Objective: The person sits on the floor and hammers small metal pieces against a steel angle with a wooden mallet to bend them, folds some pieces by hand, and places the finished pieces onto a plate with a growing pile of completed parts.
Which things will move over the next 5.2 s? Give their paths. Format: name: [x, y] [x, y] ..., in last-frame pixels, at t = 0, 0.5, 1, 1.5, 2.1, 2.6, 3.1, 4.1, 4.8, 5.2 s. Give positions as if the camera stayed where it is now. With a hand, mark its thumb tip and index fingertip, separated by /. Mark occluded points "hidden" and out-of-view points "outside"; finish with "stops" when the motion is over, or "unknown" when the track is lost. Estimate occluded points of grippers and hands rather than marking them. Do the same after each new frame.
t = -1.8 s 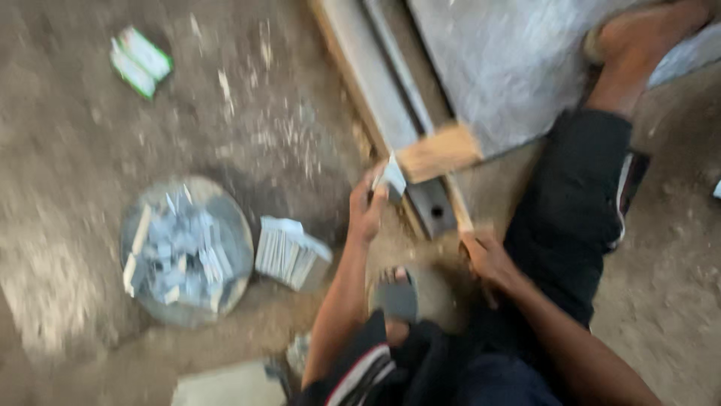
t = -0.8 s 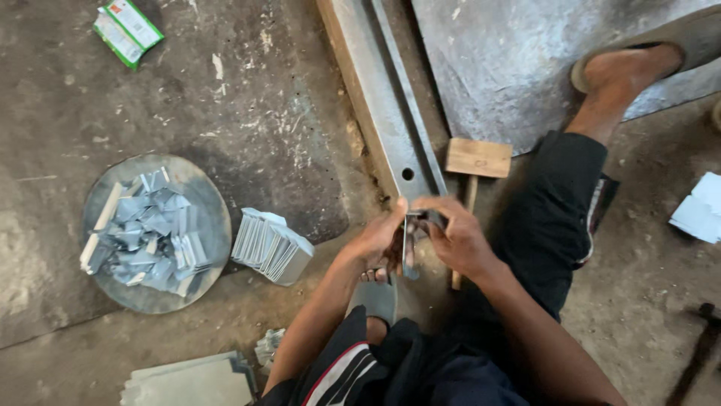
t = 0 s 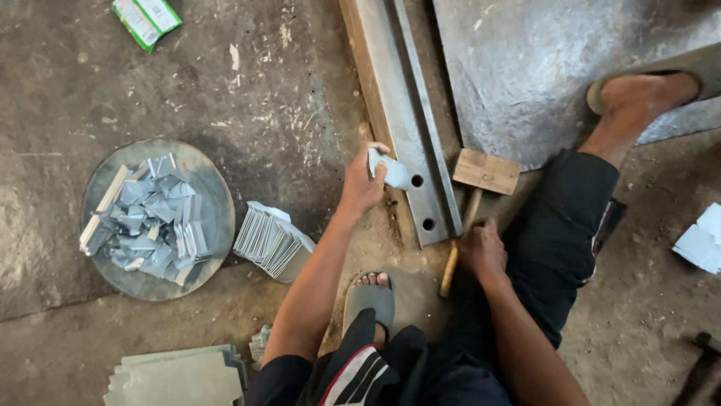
wooden mallet: [484, 176] [483, 170] [432, 187] [502, 195] [464, 161] [438, 162] [461, 193] [513, 194] stops
long sheet metal piece: [389, 170] [395, 168] [389, 162] [394, 168] [387, 170] [383, 171] [386, 174] [387, 246] [302, 256] hidden
left hand: [381, 163]/[382, 148] [388, 159]/[390, 144] [386, 163]/[391, 147] [388, 163]/[391, 149] [381, 167]/[384, 153] [380, 168]/[381, 156] [380, 170]/[380, 156] [386, 238]/[393, 232] [303, 271]/[294, 256] [293, 263]/[251, 219]
right hand: [460, 241]/[472, 236] [466, 252]/[477, 257] [456, 276]/[459, 278] [472, 279]/[473, 285] [465, 255]/[465, 281] [463, 237]/[461, 259] [465, 268]/[463, 289] [462, 259]/[471, 229] [340, 260]/[340, 245] [327, 260]/[325, 248]

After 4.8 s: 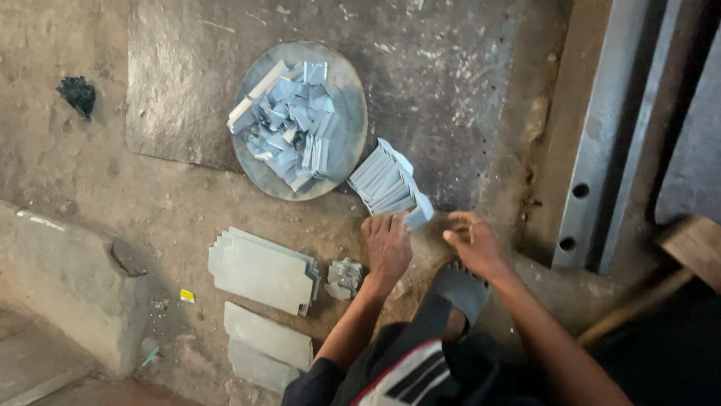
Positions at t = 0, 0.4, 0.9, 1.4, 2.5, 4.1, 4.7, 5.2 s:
stack of bent metal pieces: [386, 184] [397, 183] [406, 185] [323, 100] [292, 102] [285, 117] stops
pile of small flat metal blanks: [345, 279] [345, 279] [345, 279] [345, 279] [345, 279] [349, 280] [343, 291] [393, 186]
left hand: [410, 229]/[407, 212] [403, 217]/[384, 159] [405, 212]/[410, 162] [331, 90]/[285, 71] [314, 108]/[271, 65] [339, 295]/[355, 261] [347, 300]/[348, 285] [408, 192]/[394, 167]
right hand: [447, 235]/[452, 219] [432, 227]/[434, 215] [429, 231]/[437, 231] [468, 253]/[466, 256] [486, 275]/[481, 268] unknown

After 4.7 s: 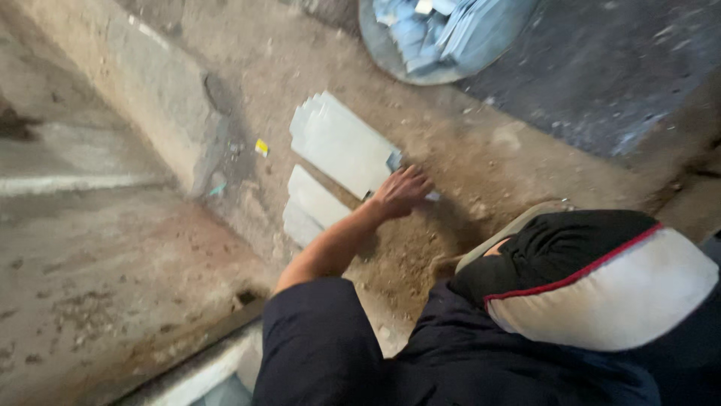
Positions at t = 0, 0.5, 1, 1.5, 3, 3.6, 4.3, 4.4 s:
pile of small flat metal blanks: [421, 193] [557, 85] [644, 61] [680, 60] [652, 54] stops
left hand: [417, 204]/[425, 190] [563, 101]/[558, 67] [634, 89]/[631, 45] [622, 234]/[636, 221] [619, 93]/[633, 59] [610, 83]/[627, 56] [612, 88]/[638, 55] [613, 90]/[634, 62]

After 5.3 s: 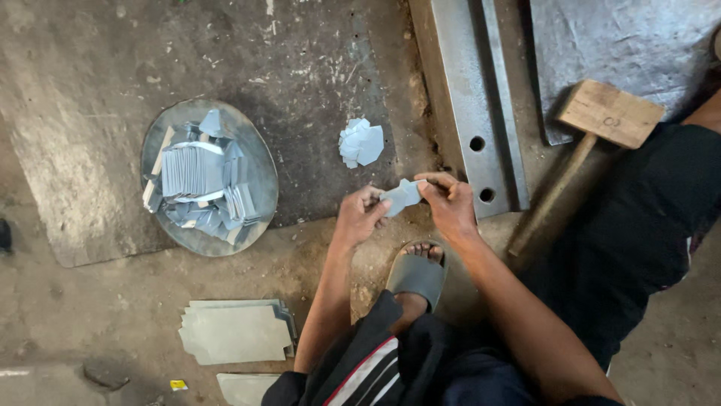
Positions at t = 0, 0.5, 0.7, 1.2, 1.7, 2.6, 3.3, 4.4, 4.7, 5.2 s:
small bunch of metal blanks: [401, 196] [399, 202] [393, 198] [386, 201] [370, 188] [382, 187] [388, 196] [376, 199] [378, 196] [430, 184]
single small metal blank: hidden hidden hidden hidden [349, 187] [377, 173] stops
left hand: [386, 203]/[386, 197] [393, 206]/[391, 197] [384, 201]/[383, 193] [379, 203]/[378, 195] [348, 193]/[346, 185] [374, 197]/[371, 189] [376, 206]/[374, 189] [368, 205]/[366, 198] [371, 204]/[368, 199] [432, 189]/[435, 185]
right hand: [421, 186]/[417, 180] [419, 191]/[417, 192] [420, 191]/[416, 190] [406, 189]/[406, 188] [407, 172]/[410, 172] [411, 224]/[411, 216] [412, 215]/[407, 209] [395, 230]/[393, 221] [395, 231]/[393, 227] [443, 199]/[446, 197]

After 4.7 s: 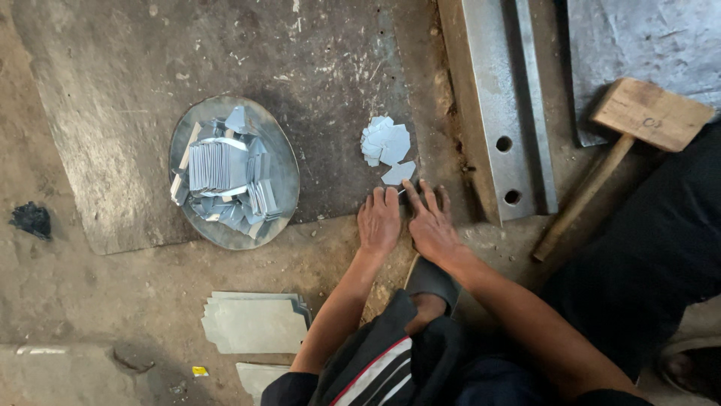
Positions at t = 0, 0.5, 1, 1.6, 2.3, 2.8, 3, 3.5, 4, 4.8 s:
wooden mallet: [649, 118] [649, 118] [649, 118] [648, 113] [691, 163] outside [663, 110] [560, 117] [559, 128] [629, 150]
small bunch of metal blanks: [400, 194] [455, 183] [501, 194] [472, 149] [481, 138] [480, 138] [479, 138] [476, 139] [474, 141] [509, 213]
left hand: [393, 202]/[390, 196] [457, 188]/[460, 184] [495, 191]/[494, 200] [471, 141]/[463, 148] [478, 133]/[480, 143] [477, 130]/[478, 142] [477, 132]/[482, 139] [473, 134]/[476, 138] [476, 131]/[477, 133] [514, 203]/[506, 198]
right hand: [416, 230]/[414, 225] [468, 198]/[471, 196] [514, 204]/[516, 200] [555, 208]/[580, 204] [584, 272]/[567, 272] [582, 251]/[571, 247] [571, 229]/[551, 255] [554, 221]/[545, 248] [552, 219]/[544, 250] [527, 206]/[527, 203]

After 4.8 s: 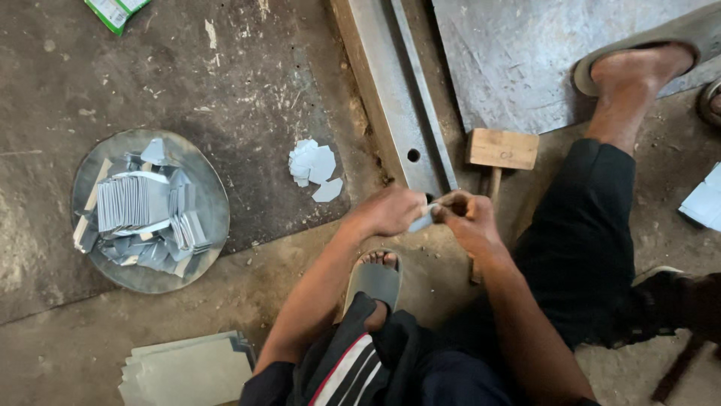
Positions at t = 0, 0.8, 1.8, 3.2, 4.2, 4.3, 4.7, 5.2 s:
wooden mallet: [501, 153] [503, 151] [522, 149] [493, 144] [495, 154] [494, 155] [477, 135] [598, 153]
small bunch of metal blanks: [424, 217] [395, 158] [396, 157] [391, 160] [400, 172] [405, 173] stops
left hand: [426, 206]/[419, 204] [390, 150]/[391, 155] [392, 148]/[391, 152] [393, 154]/[390, 145] [388, 163]/[390, 171] [392, 163]/[394, 170] [396, 162]/[396, 170] [397, 170]/[398, 174]
right hand: [437, 208]/[437, 206] [483, 209]/[476, 226] [483, 234]/[467, 250] [474, 211]/[474, 227] [470, 223]/[490, 223] [473, 225]/[487, 224] [477, 231]/[473, 248] [497, 259]/[487, 281]

